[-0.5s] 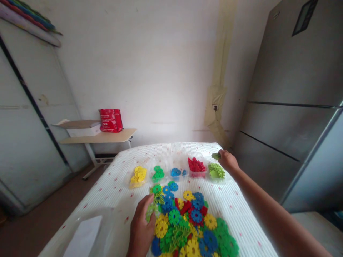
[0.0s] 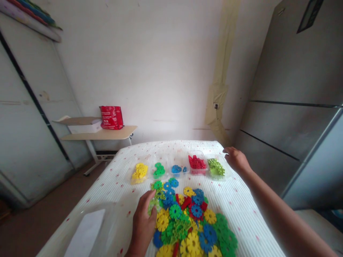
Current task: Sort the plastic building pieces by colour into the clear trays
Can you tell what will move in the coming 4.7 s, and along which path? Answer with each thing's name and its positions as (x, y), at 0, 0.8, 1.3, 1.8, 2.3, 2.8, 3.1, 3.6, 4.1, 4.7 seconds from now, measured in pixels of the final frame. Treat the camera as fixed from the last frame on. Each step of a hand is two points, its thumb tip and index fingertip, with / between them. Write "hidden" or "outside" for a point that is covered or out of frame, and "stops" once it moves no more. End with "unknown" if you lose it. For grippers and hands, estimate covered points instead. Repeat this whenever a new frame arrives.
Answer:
light green grid piece: (160, 195) (160, 195) (159, 196) (165, 189) (168, 190) (179, 200) (185, 198) (178, 204) (178, 208) (191, 201)
light green grid piece: hidden hidden hidden hidden (163, 194) (172, 204) (163, 196) (175, 207) (177, 212) (190, 205)
left hand: (152, 206)/(155, 192) (150, 198)/(153, 192) (161, 198)/(158, 191) (160, 203)/(168, 192) (162, 200)/(162, 189) (172, 208)/(171, 204) (168, 199)/(167, 197) (172, 201)/(175, 201) (172, 203)/(177, 196) (156, 196)/(159, 192)
right hand: (228, 156)/(223, 153) (214, 189)/(210, 189) (213, 189)/(210, 189) (213, 189)/(210, 189) (211, 187)/(207, 186) (188, 197)/(186, 197) (192, 196)/(193, 197) (185, 205)/(183, 201) (181, 209)/(182, 207) (195, 201)/(195, 200)

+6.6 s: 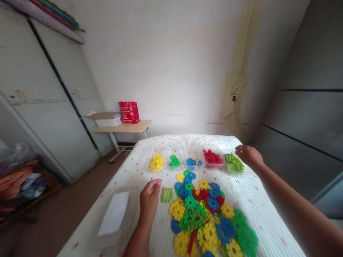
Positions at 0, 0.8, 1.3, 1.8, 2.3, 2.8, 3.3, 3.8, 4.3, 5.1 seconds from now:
light green grid piece: (168, 195) (167, 194) (175, 193) (183, 193) (182, 192) (185, 192) (183, 191) (183, 191) (183, 192) (219, 167)
light green grid piece: (198, 218) (198, 218) (196, 222) (213, 190) (238, 163) (239, 166) (238, 167) (235, 166) (234, 165) hidden
left hand: (159, 183)/(160, 182) (166, 196)/(166, 192) (173, 191)/(170, 186) (179, 193)/(177, 184) (179, 192)/(176, 184) (180, 192)/(178, 184) (180, 191)/(178, 184) (180, 192)/(178, 184) (181, 192)/(178, 183) (187, 195)/(183, 185)
right hand: (234, 154)/(234, 152) (232, 186)/(229, 188) (198, 230)/(195, 222) (219, 189)/(216, 191) (248, 161)/(248, 164) (248, 164)/(246, 166) (248, 170)/(249, 172) (248, 168)/(247, 171) (248, 163)/(245, 166) (225, 168)/(222, 166)

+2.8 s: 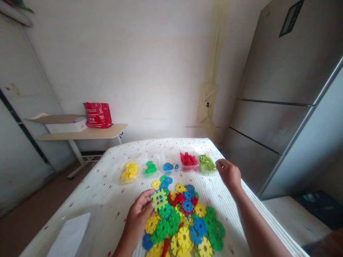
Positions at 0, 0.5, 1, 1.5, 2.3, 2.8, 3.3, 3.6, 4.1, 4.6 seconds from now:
light green grid piece: (160, 199) (158, 199) (158, 198) (159, 199) (194, 168) (206, 164) (208, 163) (207, 161) hidden hidden
left hand: (156, 200)/(154, 191) (155, 199)/(154, 191) (155, 200)/(154, 191) (156, 199)/(154, 191) (163, 202)/(160, 192) (161, 201)/(158, 192) (160, 201)/(158, 193) (157, 204)/(159, 198) (160, 226)/(168, 203) (145, 222)/(159, 205)
right hand: (219, 163)/(218, 165) (220, 168)/(220, 170) (219, 167)/(219, 170) (219, 162)/(217, 165) (199, 169)/(197, 167) (213, 162)/(210, 162) (212, 164)/(212, 167) (207, 171)/(205, 171) (182, 228)/(176, 212) (197, 208)/(195, 211)

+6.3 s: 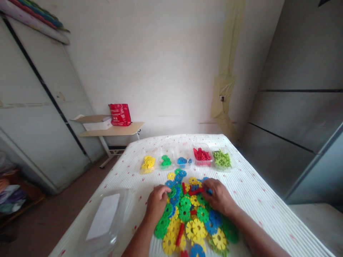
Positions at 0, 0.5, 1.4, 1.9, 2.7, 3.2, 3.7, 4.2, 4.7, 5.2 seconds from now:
short red tube: (196, 191) (192, 192) (199, 167) hidden hidden hidden hidden hidden hidden hidden
short red tube: (184, 188) (184, 188) (184, 188) (184, 188) (196, 185) hidden hidden hidden hidden hidden
small red connector: hidden hidden (189, 193) (189, 193) (189, 193) (189, 193) (187, 188) (195, 174) hidden hidden
left hand: (165, 193)/(171, 192) (164, 194)/(171, 193) (164, 194)/(171, 193) (177, 199)/(183, 191) (171, 197)/(174, 196) stops
right hand: (205, 191)/(204, 192) (197, 194)/(195, 194) (199, 166)/(198, 167) (192, 189)/(182, 186) (200, 186)/(195, 184) (193, 182)/(187, 183) (189, 190)/(187, 188) (195, 177)/(192, 173) (198, 147)/(199, 142) (226, 194)/(218, 190)

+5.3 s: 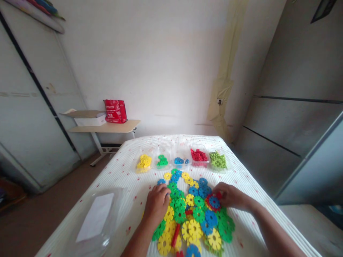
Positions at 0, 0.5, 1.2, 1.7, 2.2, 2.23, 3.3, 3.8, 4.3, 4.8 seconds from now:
red gear disc: (213, 202) (212, 201) (206, 189) (202, 182) (196, 179) (196, 179) (196, 172) (197, 154) hidden hidden
blue flower disc: (214, 202) (212, 202) (207, 189) (203, 190) (203, 190) (203, 190) hidden hidden hidden hidden
short red tube: (189, 212) (189, 212) (189, 212) (189, 212) (189, 212) (189, 212) (189, 212) (189, 212) (188, 212) (186, 202)
left hand: (166, 195)/(171, 194) (166, 195)/(171, 194) (166, 195)/(171, 194) (166, 196)/(172, 194) (166, 195)/(171, 194) (166, 195)/(171, 194) (162, 193)/(168, 190) (156, 192)/(162, 187) stops
right hand: (223, 201)/(214, 194) (218, 209)/(208, 195) (213, 194)/(208, 184) (211, 189)/(206, 187) (211, 184)/(205, 181) (211, 183)/(205, 181) (196, 176)/(197, 165) (196, 148)/(198, 143) (189, 210)/(189, 215) (190, 205)/(187, 207)

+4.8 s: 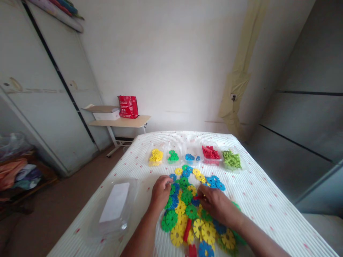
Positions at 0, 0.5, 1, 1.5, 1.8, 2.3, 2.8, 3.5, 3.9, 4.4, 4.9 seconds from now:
long red tube: (187, 230) (185, 229) (189, 186) (189, 184) (180, 187) (188, 183) (199, 174) (212, 162) (213, 153) hidden hidden
short red tube: (198, 198) (193, 192) (189, 187) (187, 189) (181, 188) (188, 185) (199, 172) (214, 156) hidden hidden hidden
red cube block: (192, 251) (192, 251) (192, 251) (192, 251) (192, 251) (192, 251) (192, 251) (192, 251) (191, 251) (191, 252) (213, 174)
right hand: (203, 201)/(200, 203) (188, 227)/(188, 229) (187, 189)/(188, 192) (190, 191)/(186, 185) (184, 192)/(180, 187) (190, 188)/(190, 184) (182, 191)/(180, 187) (213, 159)/(211, 158) (218, 147)/(217, 144) outside (212, 177)/(208, 176)

